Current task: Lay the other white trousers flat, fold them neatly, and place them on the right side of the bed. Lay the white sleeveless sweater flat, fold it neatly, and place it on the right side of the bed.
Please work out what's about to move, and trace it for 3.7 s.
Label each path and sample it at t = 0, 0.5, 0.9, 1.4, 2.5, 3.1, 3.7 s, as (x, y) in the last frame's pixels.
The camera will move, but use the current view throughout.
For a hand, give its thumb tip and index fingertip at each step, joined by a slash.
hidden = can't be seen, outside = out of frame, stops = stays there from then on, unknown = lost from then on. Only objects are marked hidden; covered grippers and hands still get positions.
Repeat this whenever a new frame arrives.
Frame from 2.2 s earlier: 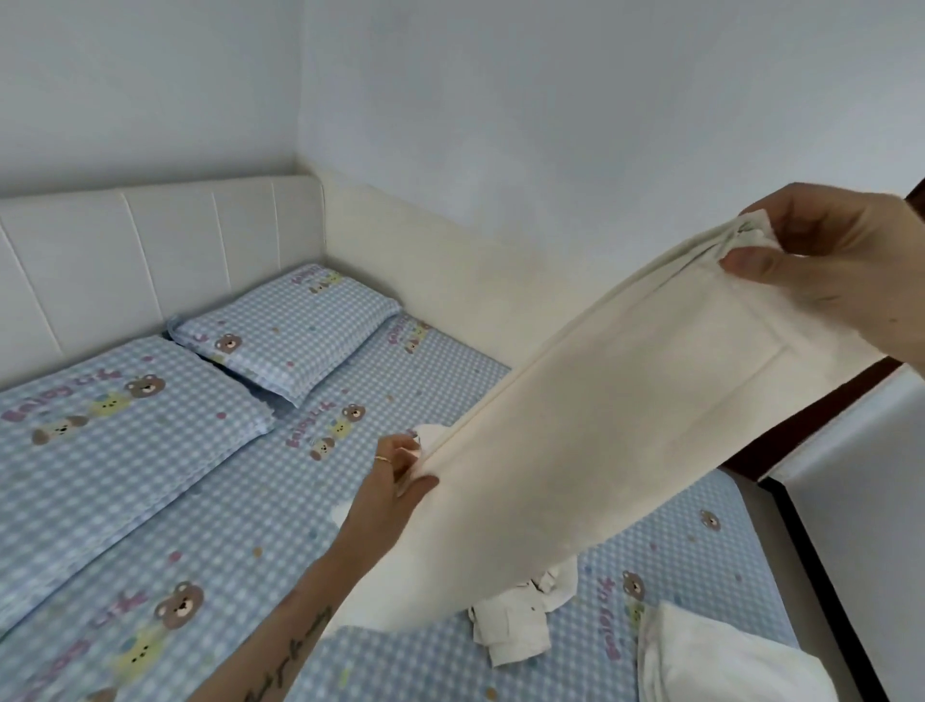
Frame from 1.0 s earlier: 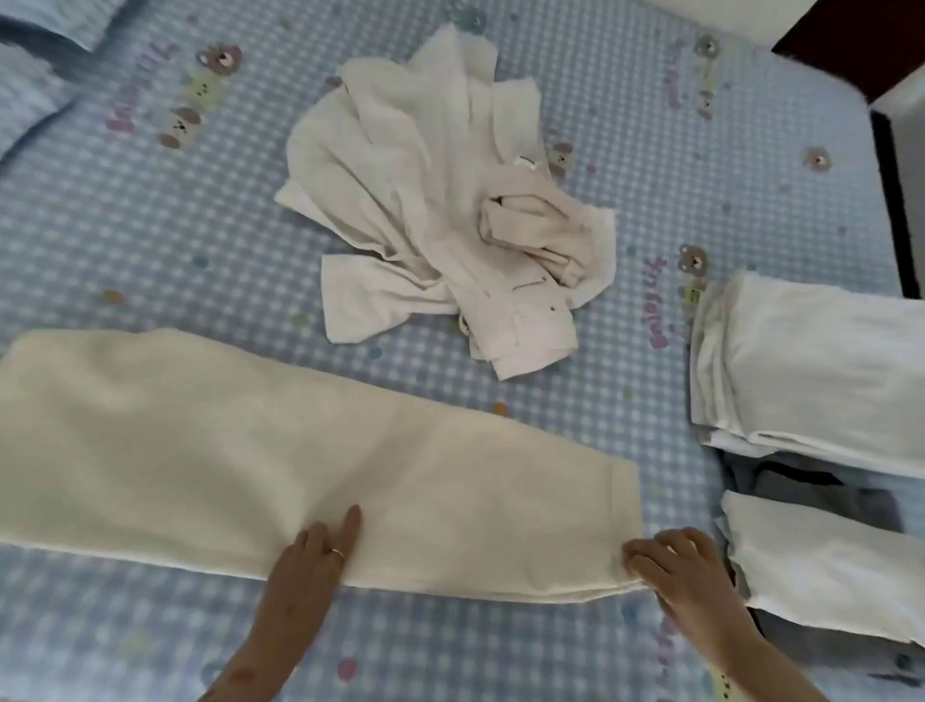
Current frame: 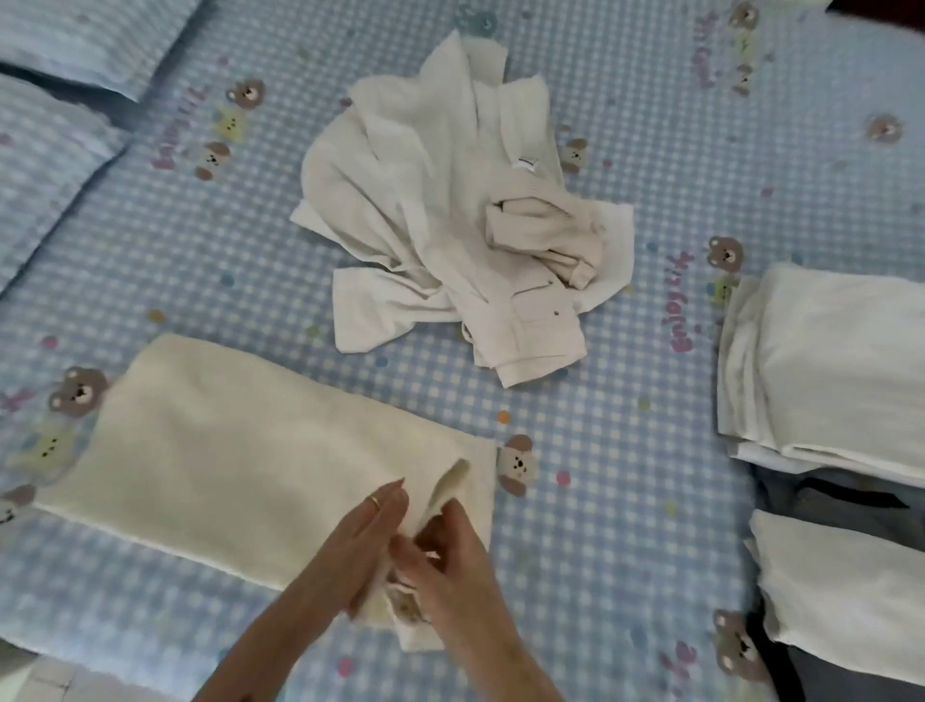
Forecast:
cream trousers: (296, 470) (272, 466) (290, 475) (274, 456) (713, 458) (893, 373) (863, 356)
left hand: (413, 488)/(432, 497) (295, 465)/(305, 449) (136, 474)/(86, 447) (213, 526)/(242, 472) (640, 409)/(631, 384) (827, 420)/(834, 372) (515, 215)/(505, 212)
right hand: (391, 547)/(401, 497) (345, 513)/(374, 463) (274, 511)/(301, 465) (261, 439)/(280, 436) (841, 462)/(859, 478) outside (629, 241)/(642, 215)

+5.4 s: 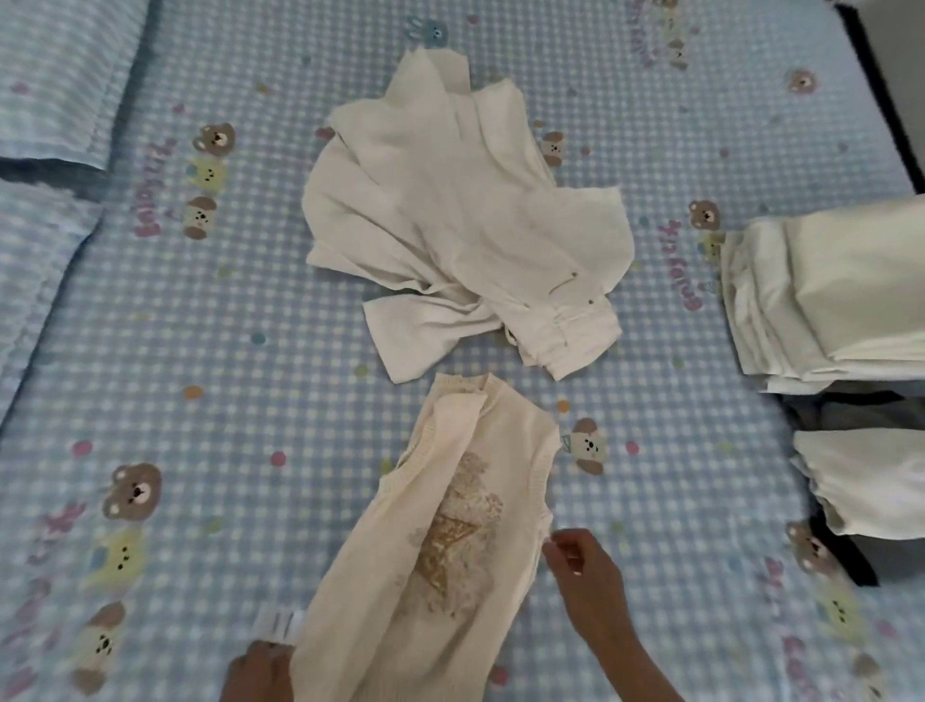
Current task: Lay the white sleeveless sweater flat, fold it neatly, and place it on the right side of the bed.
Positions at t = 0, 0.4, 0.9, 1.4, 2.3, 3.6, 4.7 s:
cream sleeveless sweater with gold star: (441, 543) (449, 542) (453, 531) (455, 546) (453, 511) (466, 460) (586, 499)
left hand: (309, 627)/(293, 615) (385, 479)/(380, 466) (345, 616)/(327, 601) (345, 524)/(314, 505) (317, 621)/(354, 612) (391, 361)/(383, 353) (532, 460)/(539, 431)
right hand: (546, 550)/(550, 547) (554, 507)/(556, 509) (501, 640)/(522, 620) (582, 505)/(600, 495) (552, 671)/(513, 639) (555, 390)/(569, 375) (726, 485)/(731, 454)

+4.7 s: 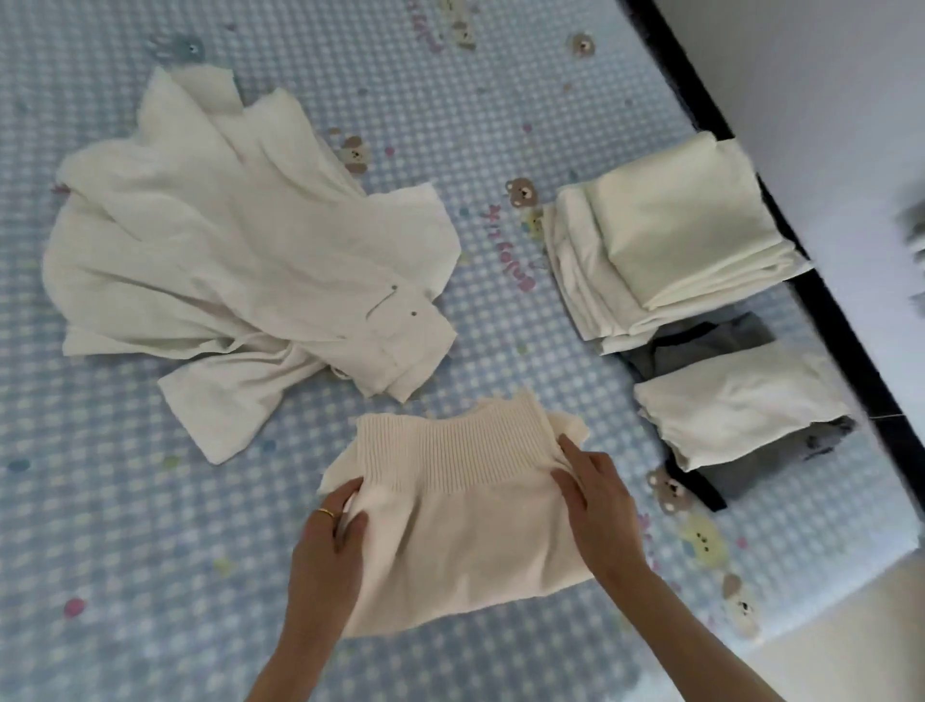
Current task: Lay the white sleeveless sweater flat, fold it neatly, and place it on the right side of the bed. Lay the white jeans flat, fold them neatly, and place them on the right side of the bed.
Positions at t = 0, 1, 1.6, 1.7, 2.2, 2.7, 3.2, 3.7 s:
cream sleeveless sweater with gold star: (462, 514) (688, 427) (685, 380) (685, 380) (685, 380) (685, 380) (685, 380) hidden
white jeans: (267, 246) (267, 246) (267, 246) (283, 266) (155, 207) (225, 255) hidden hidden
left hand: (357, 518)/(362, 481) (702, 488)/(684, 436) (335, 520)/(343, 491) (263, 537)/(279, 502) (217, 438)/(168, 357) (312, 220)/(252, 128) unknown
right hand: (560, 473)/(561, 439) (779, 380)/(777, 353) (401, 355)/(421, 302) (385, 317)/(425, 294) (313, 319)/(313, 315) outside/(552, 322) unknown

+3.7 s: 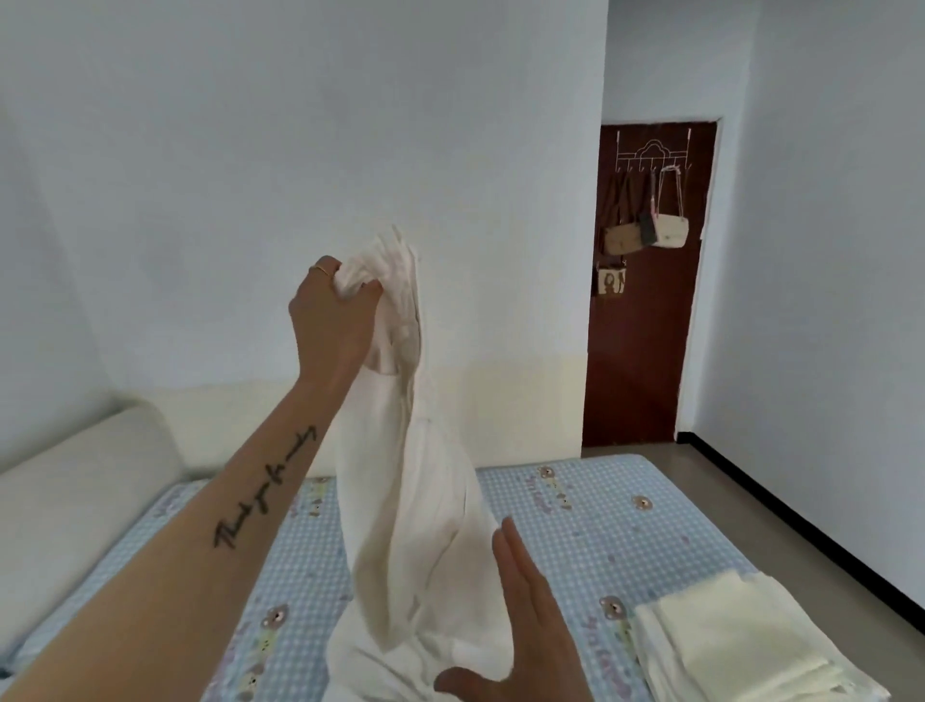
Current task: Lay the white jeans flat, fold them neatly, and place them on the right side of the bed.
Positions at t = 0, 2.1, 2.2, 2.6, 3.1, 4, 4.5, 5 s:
white jeans: (412, 521) (556, 463) (559, 461) (521, 470) (604, 516) (568, 492) (479, 492) (435, 519)
left hand: (372, 283)/(347, 297) (508, 306)/(513, 298) (512, 316)/(514, 309) (504, 344)/(497, 333) (554, 362)/(529, 349) (454, 517)/(408, 532) (358, 595)/(350, 582) (285, 610)/(274, 626)

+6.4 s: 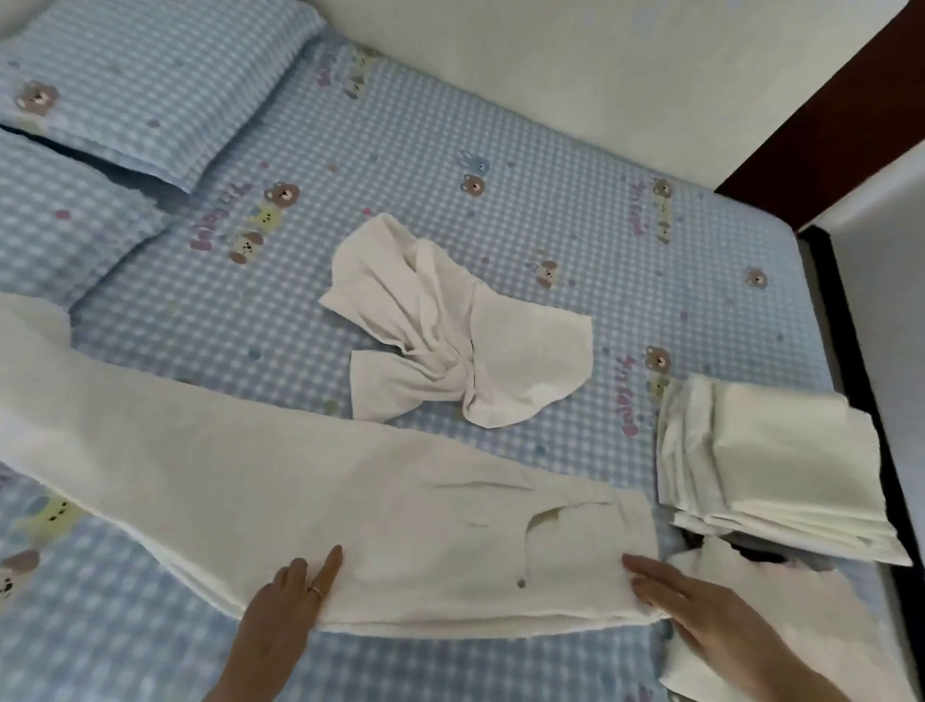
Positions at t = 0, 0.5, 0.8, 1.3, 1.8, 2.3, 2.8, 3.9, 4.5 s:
white jeans: (325, 514) (397, 566) (343, 542) (242, 496) (156, 462) (137, 485) (111, 517) (333, 561) (427, 582)
left hand: (271, 670)/(328, 558) (380, 683)/(412, 604) unknown

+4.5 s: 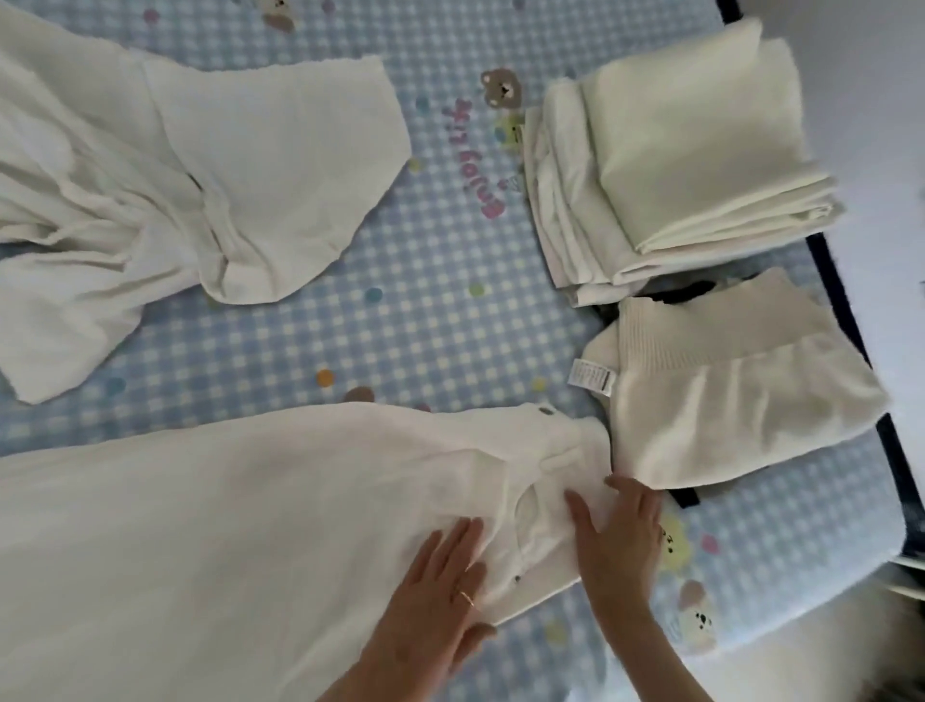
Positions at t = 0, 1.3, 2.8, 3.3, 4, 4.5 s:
white jeans: (275, 550) (78, 651) outside outside (173, 565) (727, 171)
left hand: (480, 637)/(469, 572) (304, 559)/(332, 535) outside outside outside (601, 181)/(573, 174)
right hand: (572, 494)/(607, 486) (379, 639)/(392, 558) outside outside (356, 481)/(367, 491) (912, 96)/(906, 93)

